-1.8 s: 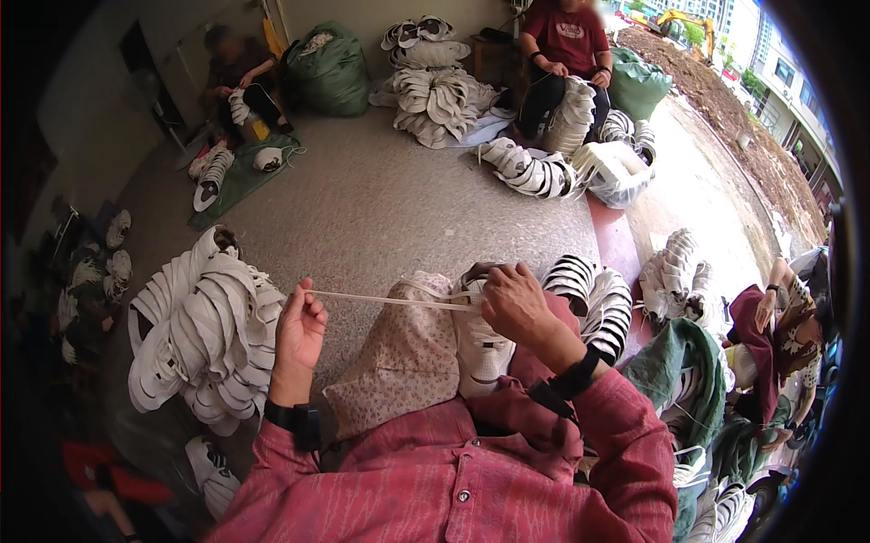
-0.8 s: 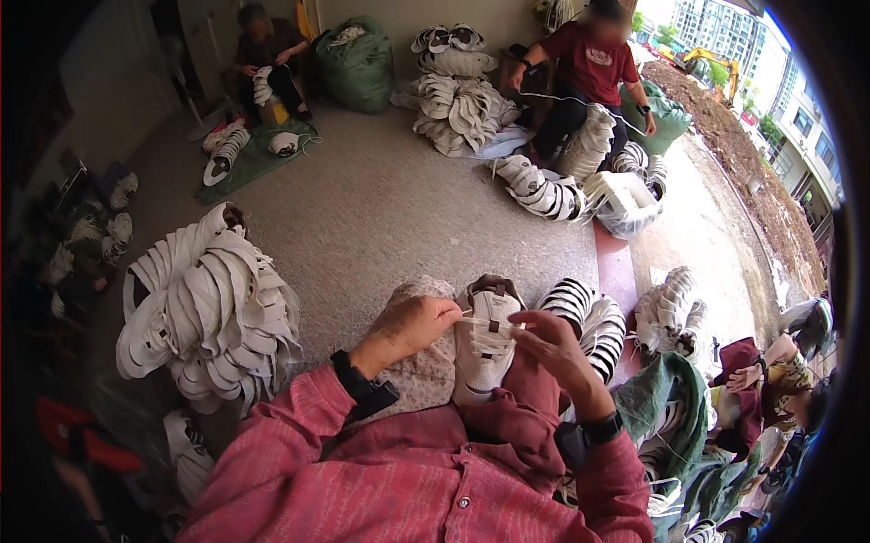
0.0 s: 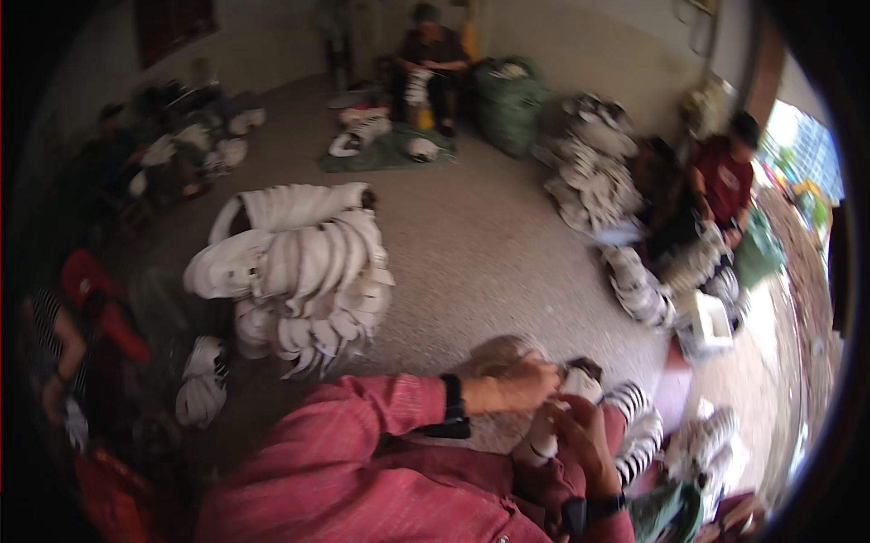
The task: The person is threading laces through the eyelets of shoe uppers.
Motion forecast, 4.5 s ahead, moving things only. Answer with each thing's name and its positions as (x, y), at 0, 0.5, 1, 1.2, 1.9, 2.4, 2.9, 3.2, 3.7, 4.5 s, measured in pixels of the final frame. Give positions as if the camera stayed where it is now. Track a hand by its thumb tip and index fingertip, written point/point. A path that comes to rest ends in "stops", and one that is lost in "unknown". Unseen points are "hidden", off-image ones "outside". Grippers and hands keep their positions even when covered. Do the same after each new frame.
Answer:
white shoe upper with brown tabs: (560, 407) (564, 415) (574, 402) (578, 397) (572, 400) (562, 415) (553, 414) stops
white shoelace: hidden hidden hidden hidden hidden hidden (584, 411) (586, 410) (586, 411) (565, 395)
left hand: (550, 394)/(549, 389) (561, 387)/(571, 384) (565, 390)/(566, 383) (572, 398)/(572, 388) (563, 407)/(558, 397) (576, 393)/(563, 392) (578, 375)/(555, 389) (542, 398)/(546, 398) (541, 404)/(546, 403) (555, 396)/(558, 387)
right hand: (557, 411)/(556, 400) (584, 386)/(580, 375) (579, 382)/(579, 379) (601, 368)/(599, 366) (655, 353)/(648, 347) (670, 384)/(669, 369) outside outside outside (581, 398)/(586, 393)

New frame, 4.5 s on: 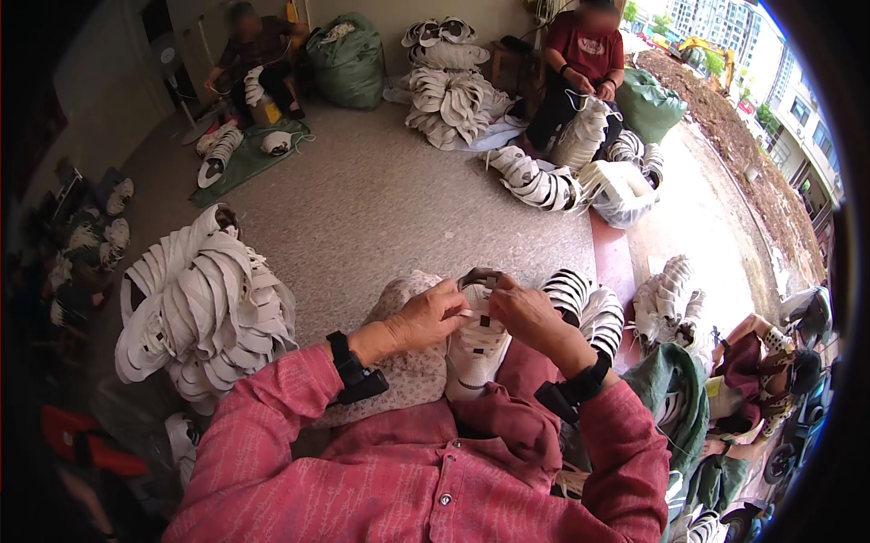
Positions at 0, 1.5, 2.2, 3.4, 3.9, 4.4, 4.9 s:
white shoelace: (476, 315) (494, 315) (491, 322) (495, 307) (474, 286) (474, 306) (476, 312)
left hand: (463, 320)/(463, 310) (484, 311)/(484, 297) (498, 310)/(502, 307) (491, 295)/(497, 296) (478, 284)/(501, 292) (392, 259)/(408, 258) (367, 311)/(369, 312)
right hand: (495, 310)/(498, 304) (509, 289)/(505, 306) (540, 292)/(534, 307) (529, 278)/(516, 278) (486, 304)/(476, 307) (580, 276)/(570, 272) (586, 294)/(575, 291)

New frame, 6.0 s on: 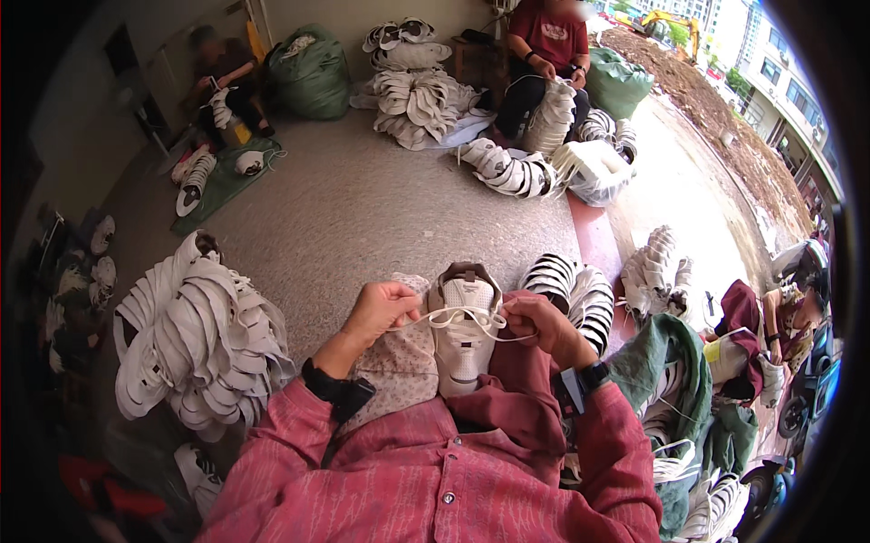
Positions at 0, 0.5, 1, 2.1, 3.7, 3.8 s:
left hand: (415, 301)/(417, 305) (433, 302)/(429, 306) (435, 300)/(433, 309) (459, 293)/(455, 292) (433, 335)/(441, 311) (434, 335)/(440, 313)
right hand: (509, 304)/(507, 316) (483, 290)/(480, 287) (457, 305)/(453, 298) (506, 303)/(507, 314) (502, 315)/(498, 307) (504, 318)/(499, 309)

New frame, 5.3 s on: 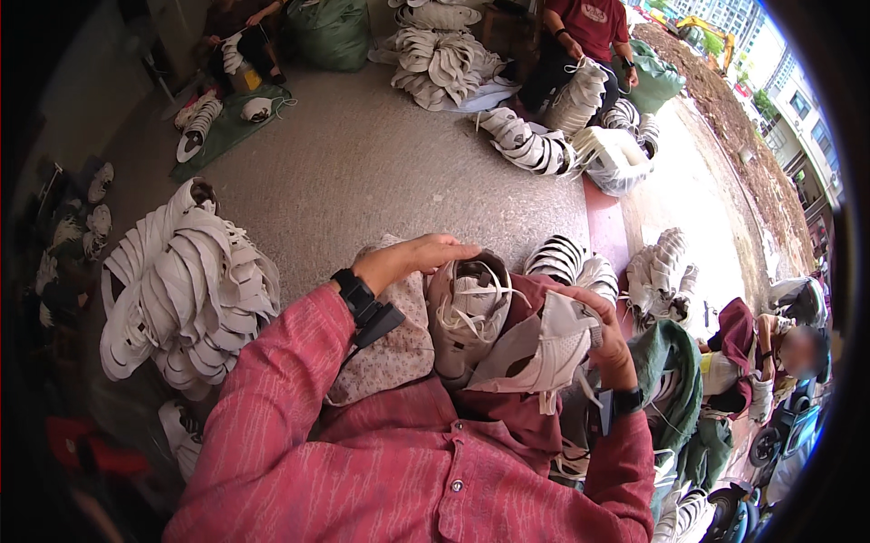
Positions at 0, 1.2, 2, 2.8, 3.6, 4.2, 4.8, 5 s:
white shoe upper with brown tabs: (541, 348) (541, 388) (475, 307) hidden hidden hidden hidden hidden
white shoe upper with brown tabs: hidden (465, 324) (298, 204) (455, 299) (469, 316) (464, 317) (462, 313) (458, 312)
left hand: (478, 247)/(466, 255) (490, 284)/(475, 276) (314, 112)/(365, 110) (476, 235)/(481, 234) (492, 267)/(484, 239) (485, 266)/(476, 241) (481, 261)/(472, 236) (477, 258)/(470, 236)
right hand: (570, 315)/(552, 290) (587, 373)/(580, 330) (499, 269)/(503, 251) (513, 234)/(509, 223) (496, 246)/(487, 237) (551, 334)/(539, 325) (612, 458)/(605, 450) (625, 462)/(628, 464)

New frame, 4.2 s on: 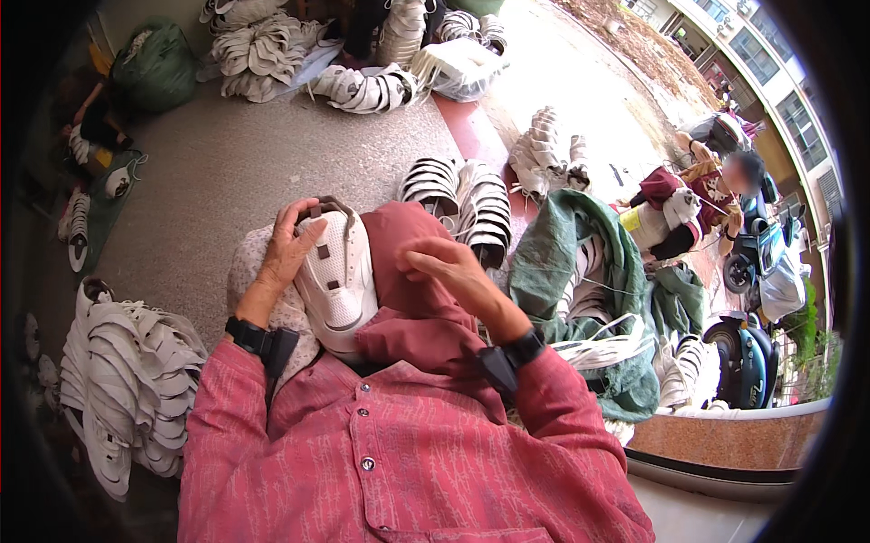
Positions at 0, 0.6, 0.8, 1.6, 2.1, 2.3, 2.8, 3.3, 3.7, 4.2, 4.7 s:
white shoelace: hidden hidden (616, 322) (615, 323) (624, 274) (548, 233) (340, 246) (354, 276) (464, 324) (429, 347) (408, 352)
left hand: (325, 222)/(314, 203) (319, 220)/(310, 200) (315, 219)/(308, 201) (312, 222)/(309, 202) (338, 236)/(337, 200) (387, 258)/(390, 219) (117, 327)/(139, 359) (110, 333)/(112, 321) (115, 338)/(117, 327) (109, 320)/(110, 309) (113, 270)/(127, 260)
right hand: (419, 256)/(407, 253) (571, 346)/(560, 341) (588, 344)/(593, 344) (602, 339)/(610, 347) (553, 211)/(541, 218) (373, 188)/(361, 203) (527, 183)/(517, 182) (593, 213)/(591, 220) (654, 270)/(651, 276) (677, 304)/(675, 302) (661, 250)/(660, 246)

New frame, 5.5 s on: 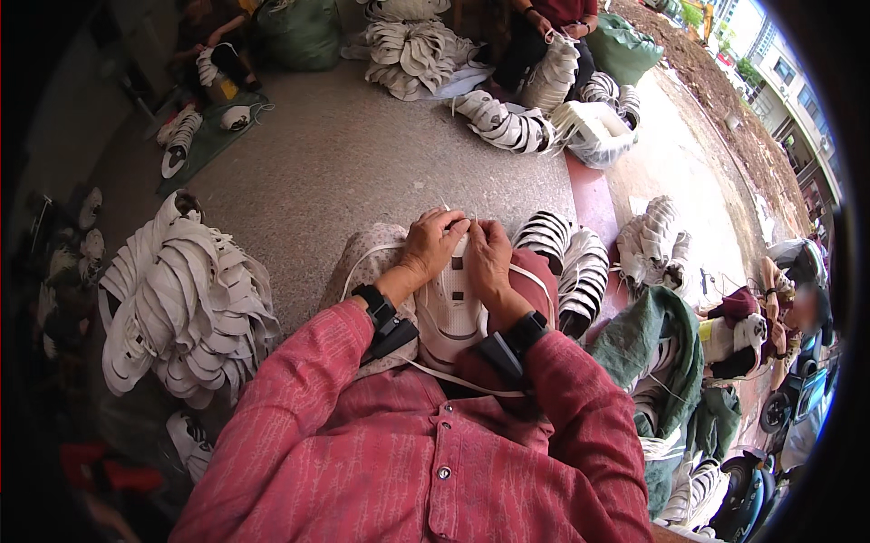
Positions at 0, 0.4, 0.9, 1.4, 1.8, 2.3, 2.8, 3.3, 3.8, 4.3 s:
white shoelace: (462, 383) (461, 382) (455, 383) (456, 385) (459, 385) (457, 385) (456, 382) (423, 292) (466, 302) (452, 296)
left hand: (462, 223)/(459, 213) (429, 212)/(437, 208) (443, 300)/(450, 293) (445, 305)/(449, 297) (446, 304)/(449, 296) (444, 306)/(447, 294) (441, 302)/(437, 293) (250, 237)/(262, 231) (247, 257)/(251, 242) (175, 309)/(178, 306)
right hand: (474, 224)/(473, 227) (507, 250)/(501, 250) (473, 307)/(474, 303) (471, 309)/(472, 304) (470, 308)/(473, 303) (470, 308)/(465, 299) (466, 310)/(456, 294) (548, 330)/(542, 333) (714, 366)/(721, 353) (694, 379)/(689, 370)

